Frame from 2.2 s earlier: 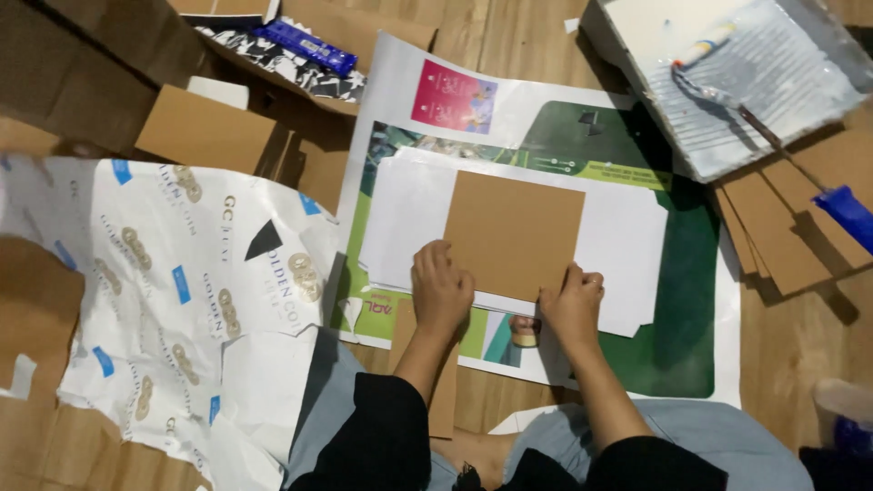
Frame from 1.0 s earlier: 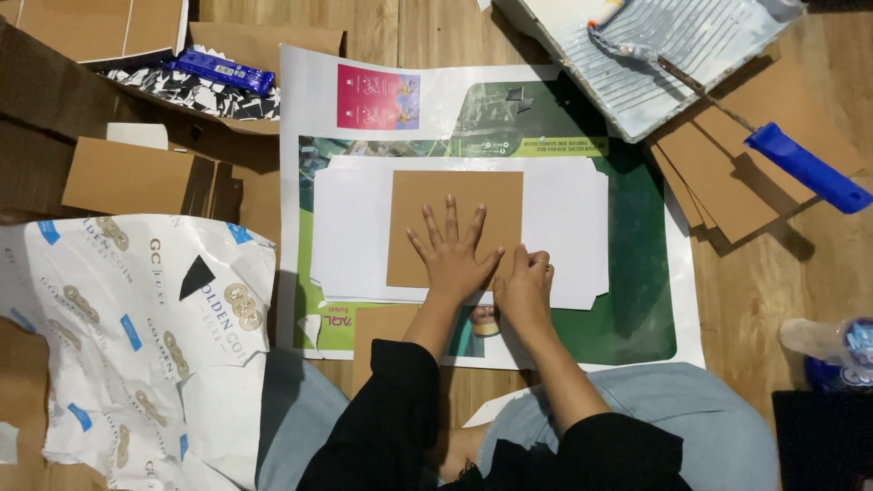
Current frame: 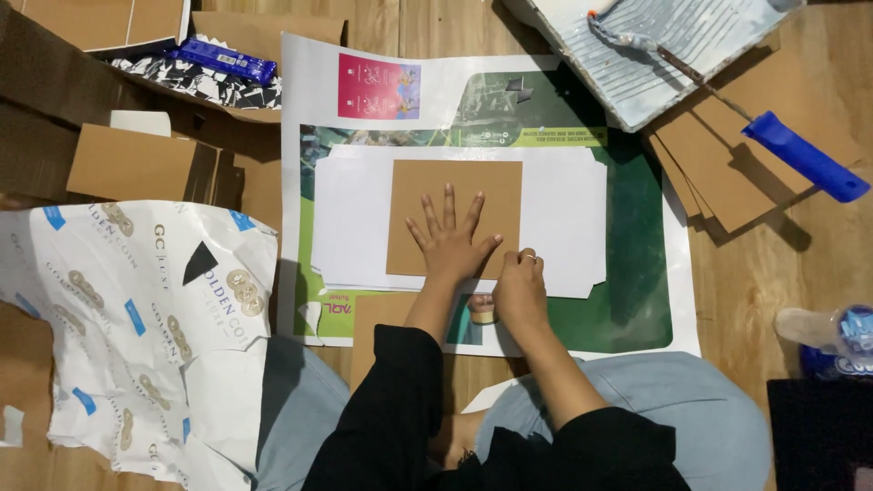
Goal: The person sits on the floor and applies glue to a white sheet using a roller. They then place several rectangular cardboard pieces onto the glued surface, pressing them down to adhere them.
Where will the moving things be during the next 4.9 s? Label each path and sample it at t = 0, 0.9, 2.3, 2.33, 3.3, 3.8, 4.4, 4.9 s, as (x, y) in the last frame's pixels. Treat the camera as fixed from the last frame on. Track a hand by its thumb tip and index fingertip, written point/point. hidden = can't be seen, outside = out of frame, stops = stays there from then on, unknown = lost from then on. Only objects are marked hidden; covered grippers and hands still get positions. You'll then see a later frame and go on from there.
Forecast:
narrow brown cardboard rectangle: (132, 165) (132, 165) (100, 173) (92, 172) (567, 229) (556, 226) stops
left hand: (499, 238)/(481, 195) (380, 327)/(344, 303) (149, 110)/(165, 107) (160, 102)/(174, 92) (517, 243)/(519, 203) (521, 250)/(523, 209) stops
right hand: (511, 278)/(510, 261) (514, 278)/(513, 272) (474, 260)/(477, 253) (471, 260)/(475, 249) (568, 239)/(612, 200) (560, 235)/(596, 196) (562, 236)/(599, 197) (559, 237)/(596, 203)

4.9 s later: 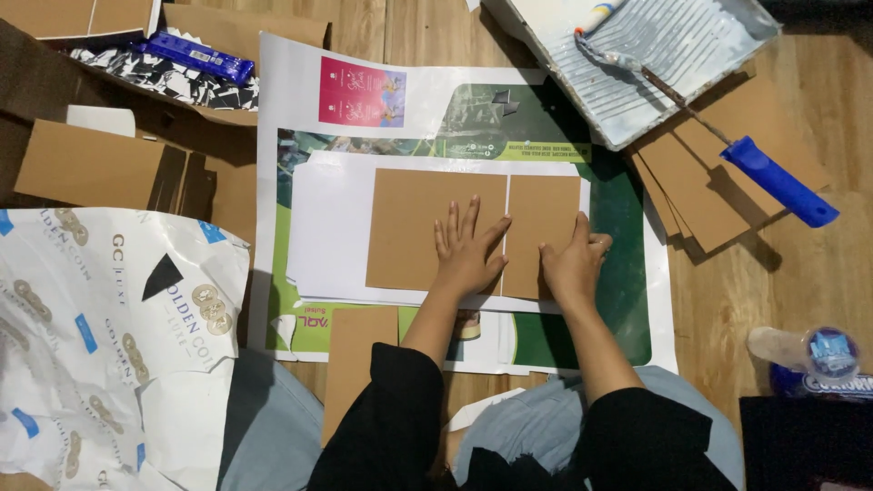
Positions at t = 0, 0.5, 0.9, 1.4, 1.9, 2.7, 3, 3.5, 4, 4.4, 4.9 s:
left hand: (506, 261)/(510, 219) (507, 261)/(510, 219) (508, 261)/(510, 219) (509, 262)/(509, 219) (511, 261)/(510, 219) (512, 262)/(510, 218) (512, 260)/(510, 218) (511, 259)/(510, 217) (502, 252)/(508, 218) (356, 152)/(338, 109) (177, 174)/(172, 175)
right hand: (543, 250)/(581, 217) (541, 252)/(579, 226) (541, 251)/(577, 225) (541, 252)/(576, 226) (541, 250)/(576, 224) (541, 251)/(575, 224) (541, 251)/(575, 224) (541, 252)/(574, 225) (515, 266)/(548, 234) (513, 263)/(543, 239) (510, 262)/(542, 243)

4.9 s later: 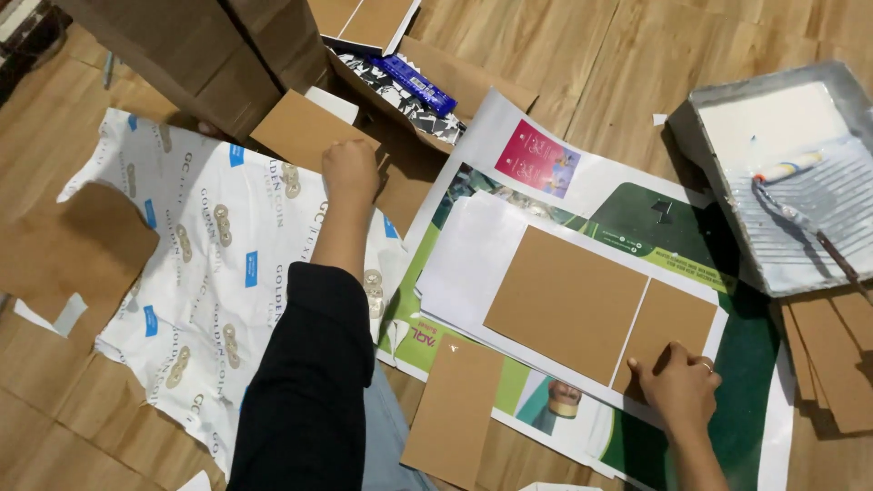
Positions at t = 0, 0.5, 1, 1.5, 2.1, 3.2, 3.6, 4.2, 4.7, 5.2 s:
narrow brown cardboard rectangle: (311, 135) (379, 138) (587, 356) (502, 290) (476, 254) stops
left hand: (365, 168)/(362, 168) (404, 141)/(415, 148) (565, 272)/(595, 255) (477, 298)/(461, 264) (477, 265)/(449, 225) (476, 268)/(451, 227) (476, 268)/(451, 228) (492, 281)/(467, 245) stops
right hand: (635, 358)/(669, 353) (634, 361)/(670, 355) (647, 364)/(621, 346) (533, 352)/(545, 330) (512, 355)/(536, 311) stops

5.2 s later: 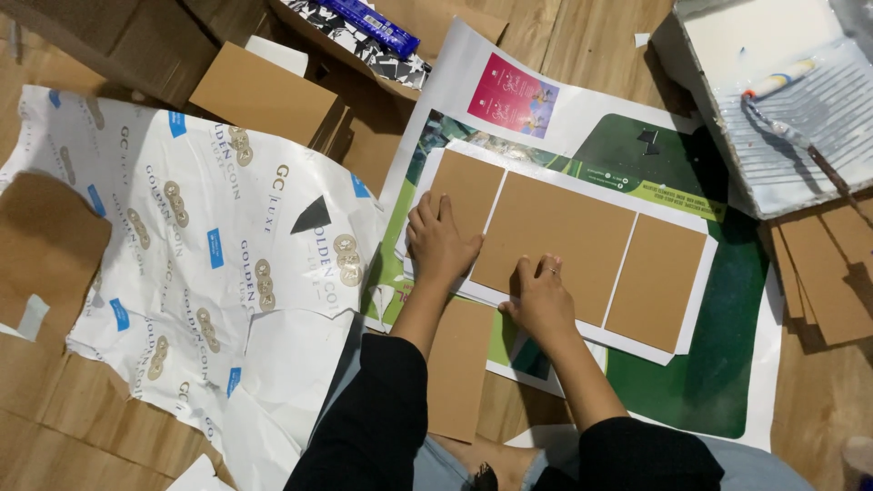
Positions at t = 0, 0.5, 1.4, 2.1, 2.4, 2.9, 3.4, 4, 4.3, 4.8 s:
left hand: (479, 240)/(445, 200) (480, 240)/(445, 200) (438, 215)/(434, 192) (458, 226)/(452, 202) (459, 225)/(453, 188) (530, 240)/(539, 208) (548, 254)/(543, 207) (543, 237)/(504, 171) (543, 238)/(504, 175) (587, 272)/(583, 221)
right hand: (503, 307)/(523, 260) (504, 306)/(522, 262) (502, 306)/(522, 259) (502, 306)/(523, 261) (501, 307)/(524, 260) (510, 299)/(528, 264) (621, 252)/(650, 230) (616, 254)/(650, 231) (600, 260)/(654, 229) (607, 252)/(656, 230)

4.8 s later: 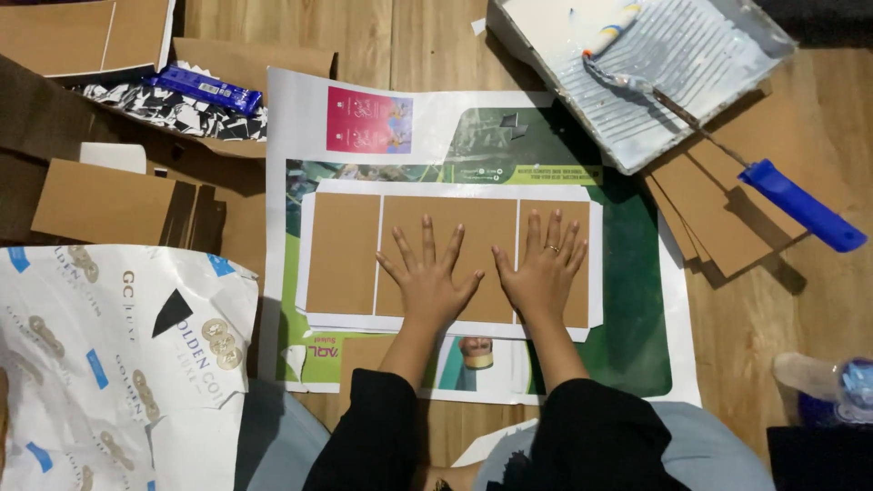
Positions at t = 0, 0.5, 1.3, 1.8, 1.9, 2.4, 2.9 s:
large square brown cardboard piece: (447, 259) (447, 259) (447, 259) (447, 259) (449, 263) (447, 264) (464, 265)
narrow brown cardboard rectangle: (554, 263) (554, 263) (554, 263) (555, 257) (554, 260) (558, 251) (580, 260)
white sheet with notched corners: (449, 259) (449, 259) (449, 259) (451, 259) (452, 263) (452, 264) (469, 265)
left hand: (478, 274)/(460, 225) (490, 323)/(476, 277) (470, 346)/(460, 306) (490, 370)/(494, 331) (504, 391)/(517, 354) (522, 376)/(502, 372) (369, 312)/(368, 314)
right hand: (493, 249)/(533, 213) (529, 314)/(544, 262) (578, 296)/(608, 288) (580, 307)/(603, 283) (577, 317)/(597, 281) (589, 310)/(599, 280) (621, 333)/(632, 298)

